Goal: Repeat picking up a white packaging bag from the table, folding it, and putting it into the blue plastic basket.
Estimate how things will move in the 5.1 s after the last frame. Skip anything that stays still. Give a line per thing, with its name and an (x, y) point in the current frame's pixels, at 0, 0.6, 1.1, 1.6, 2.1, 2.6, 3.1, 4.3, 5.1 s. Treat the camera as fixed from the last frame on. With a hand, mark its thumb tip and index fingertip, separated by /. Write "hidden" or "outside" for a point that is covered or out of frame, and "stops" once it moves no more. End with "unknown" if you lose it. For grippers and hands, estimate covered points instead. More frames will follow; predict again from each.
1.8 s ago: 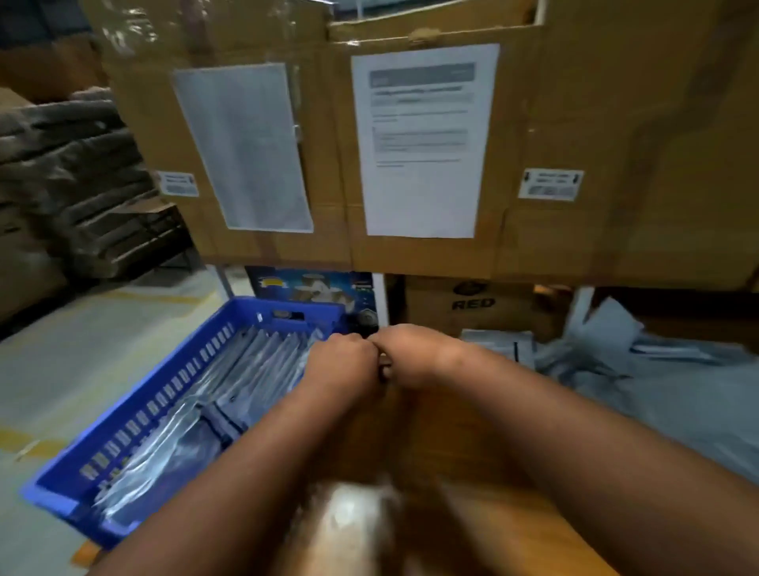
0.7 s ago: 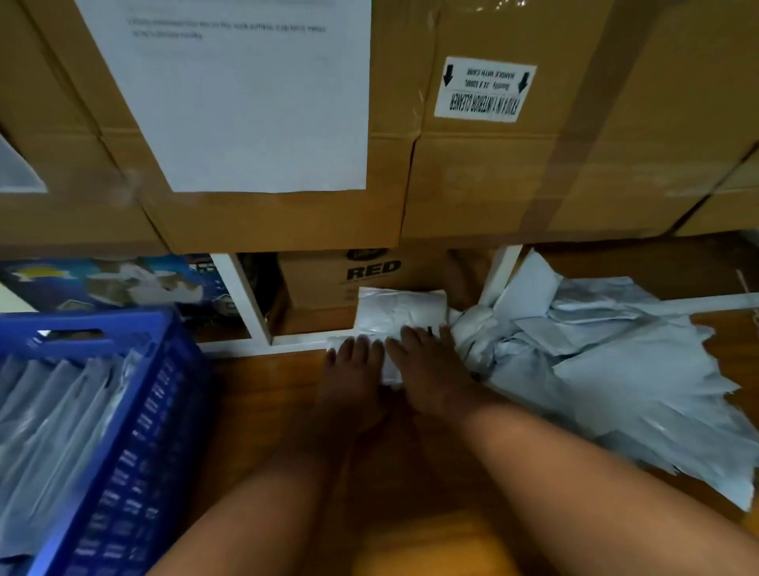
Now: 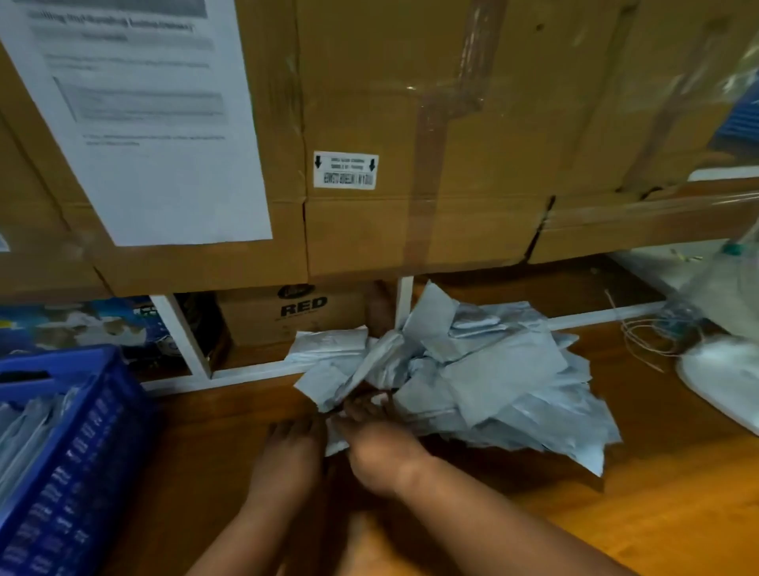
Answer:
white packaging bag with black stripe: (336, 436) outside outside outside outside outside outside outside outside
left hand: (323, 490)/(315, 457) outside outside outside/(347, 573) outside/(347, 571) outside/(345, 572) outside/(384, 543) outside/(410, 535) outside
right hand: (351, 445)/(334, 413) outside/(418, 559) outside outside/(358, 565) outside/(360, 562) outside/(375, 557) outside/(399, 545) outside/(423, 526) outside/(393, 549)

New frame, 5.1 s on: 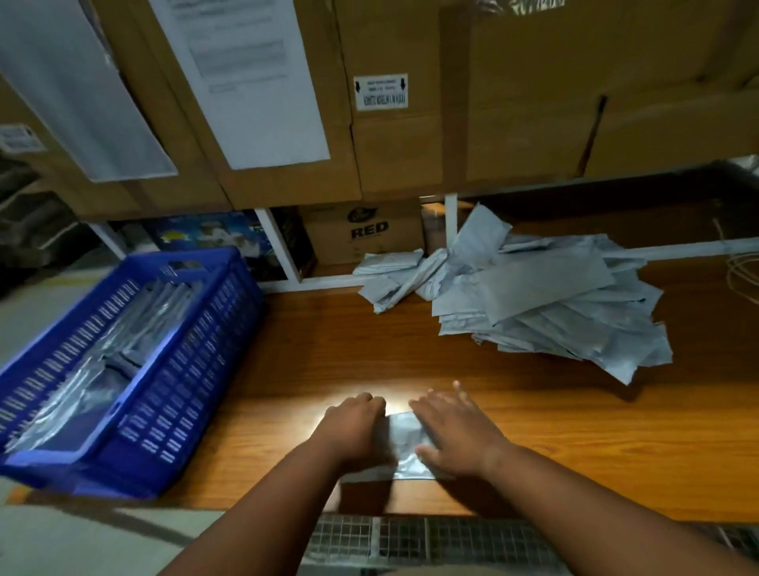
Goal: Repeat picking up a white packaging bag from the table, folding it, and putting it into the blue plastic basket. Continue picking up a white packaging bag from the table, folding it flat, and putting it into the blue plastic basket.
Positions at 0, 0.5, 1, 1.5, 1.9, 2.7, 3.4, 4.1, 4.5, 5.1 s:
white packaging bag with black stripe: (403, 447) (318, 375) (120, 320) (67, 387) (88, 399) (89, 405) (74, 405) (74, 405) hidden hidden
left hand: (394, 456)/(378, 421) (286, 382)/(281, 368) (88, 339)/(49, 346) (31, 437)/(16, 428) (52, 455)/(45, 445) (56, 439)/(54, 421) (162, 337)/(159, 326) (368, 344)/(366, 315) (379, 295)/(373, 283) (380, 280)/(383, 266)
right hand: (412, 447)/(408, 397) (349, 349)/(350, 351) (163, 279)/(173, 280) (115, 328)/(110, 338) (115, 354)/(116, 362) (114, 357)/(110, 363) (154, 318)/(157, 317) (373, 323)/(376, 309) (380, 278)/(380, 269) (389, 269)/(389, 259)

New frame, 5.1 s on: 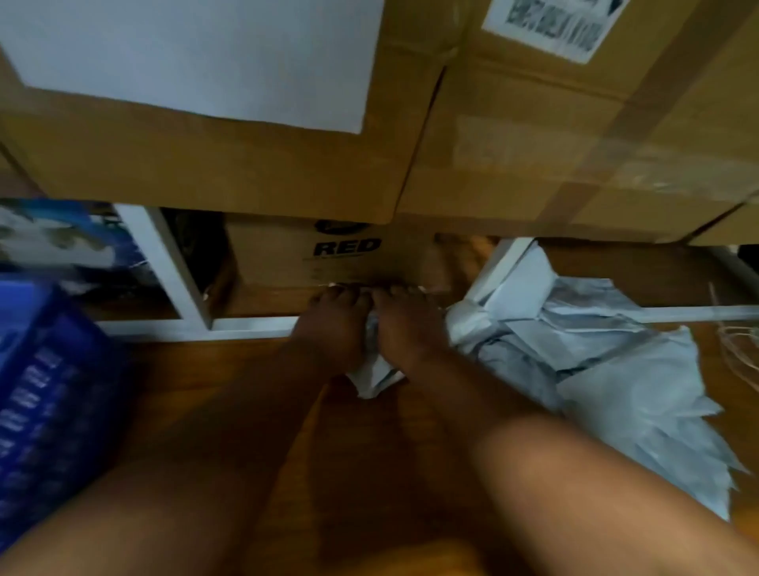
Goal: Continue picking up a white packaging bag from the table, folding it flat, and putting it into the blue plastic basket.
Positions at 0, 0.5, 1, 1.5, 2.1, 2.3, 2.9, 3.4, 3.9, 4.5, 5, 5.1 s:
white packaging bag: (372, 311) (381, 340) outside outside outside outside outside outside outside outside outside outside
left hand: (367, 339)/(363, 307) (363, 369)/(367, 355) outside outside outside outside outside outside outside outside outside outside
right hand: (380, 320)/(376, 299) (399, 357)/(381, 330) outside outside outside outside outside outside outside outside outside outside

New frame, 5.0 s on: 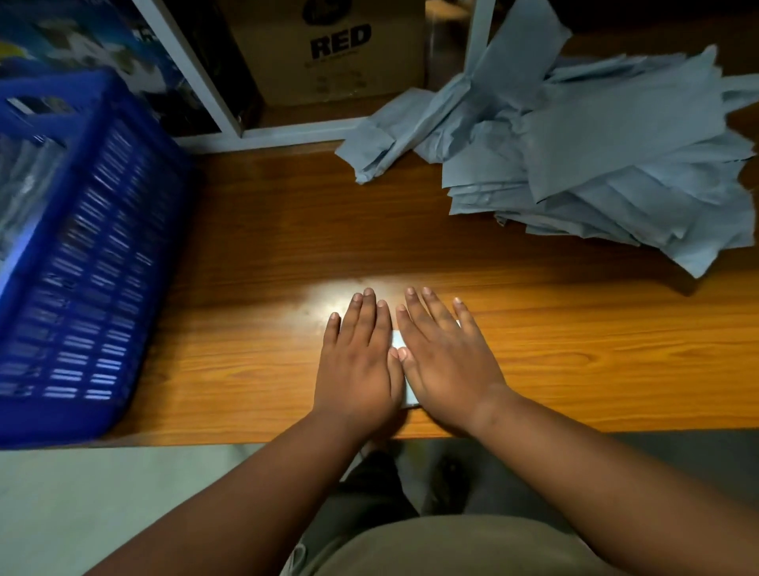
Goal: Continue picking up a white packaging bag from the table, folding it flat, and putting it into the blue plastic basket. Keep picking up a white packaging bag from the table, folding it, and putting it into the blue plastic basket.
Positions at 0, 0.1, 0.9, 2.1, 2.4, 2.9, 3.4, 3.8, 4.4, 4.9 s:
white packaging bag: (400, 366) (401, 365) (421, 415) outside outside outside outside outside outside hidden
left hand: (393, 350)/(382, 305) (392, 351)/(381, 304) (397, 393)/(375, 379) outside outside outside outside outside (333, 281)/(330, 258) (371, 170)/(366, 142)
right hand: (403, 347)/(404, 307) (402, 347)/(403, 307) (412, 389)/(428, 364) outside outside outside outside outside (346, 266)/(356, 252) (388, 182)/(384, 167)

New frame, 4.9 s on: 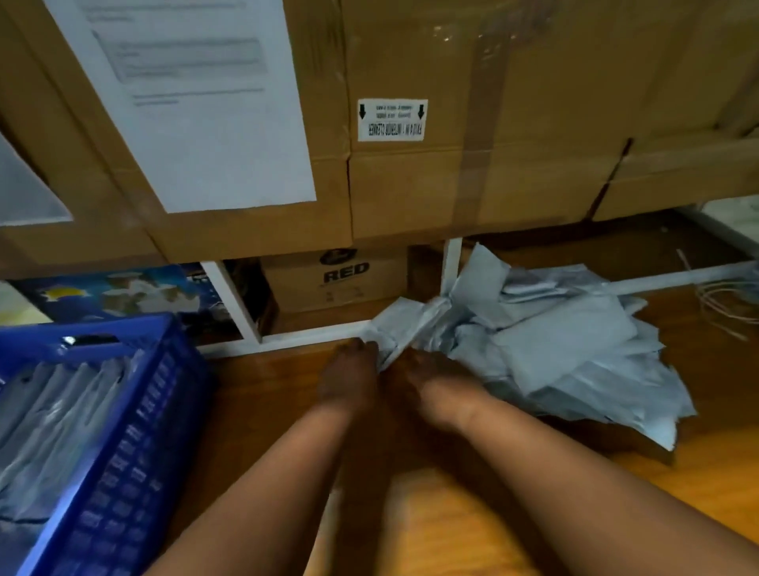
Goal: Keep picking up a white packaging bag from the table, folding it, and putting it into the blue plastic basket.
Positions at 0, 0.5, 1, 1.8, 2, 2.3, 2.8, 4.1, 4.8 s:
white packaging bag: (393, 325) (391, 325) (366, 429) outside (453, 547) (433, 544) (447, 547) (442, 538) (440, 537)
left hand: (384, 374)/(377, 351) (366, 345)/(368, 347) (376, 472)/(370, 473) outside/(435, 538) outside/(424, 549) outside (414, 559)/(405, 513) (411, 563)/(395, 516) (438, 532)/(417, 482)
right hand: (402, 388)/(395, 372) (384, 370)/(386, 352) (389, 423)/(392, 428) outside/(452, 540) (439, 533)/(409, 484) (435, 545)/(428, 511) (419, 538)/(407, 494) (422, 560)/(417, 521) (437, 530)/(427, 482)

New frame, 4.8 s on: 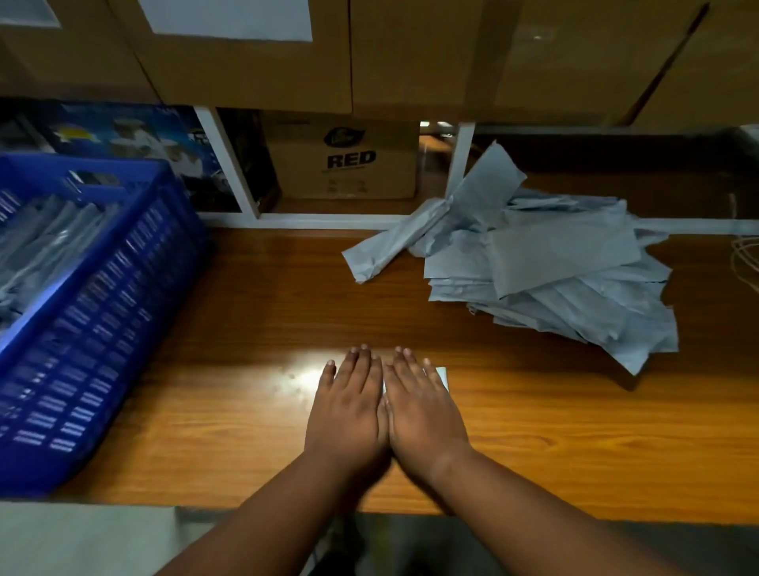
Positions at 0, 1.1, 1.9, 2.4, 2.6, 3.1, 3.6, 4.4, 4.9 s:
white packaging bag: (385, 401) (386, 407) (392, 409) (378, 426) (379, 424) (255, 329) outside outside outside
left hand: (384, 396)/(376, 357) (409, 388)/(399, 354) (397, 388)/(391, 357) (382, 419)/(355, 395) (370, 416)/(355, 393) (239, 334)/(238, 314) outside outside outside
right hand: (383, 394)/(387, 359) (410, 385)/(413, 350) (412, 386)/(416, 351) (391, 426)/(384, 366) (386, 424)/(381, 383) (281, 318)/(280, 310) outside (13, 339)/(5, 334) outside/(1, 336)

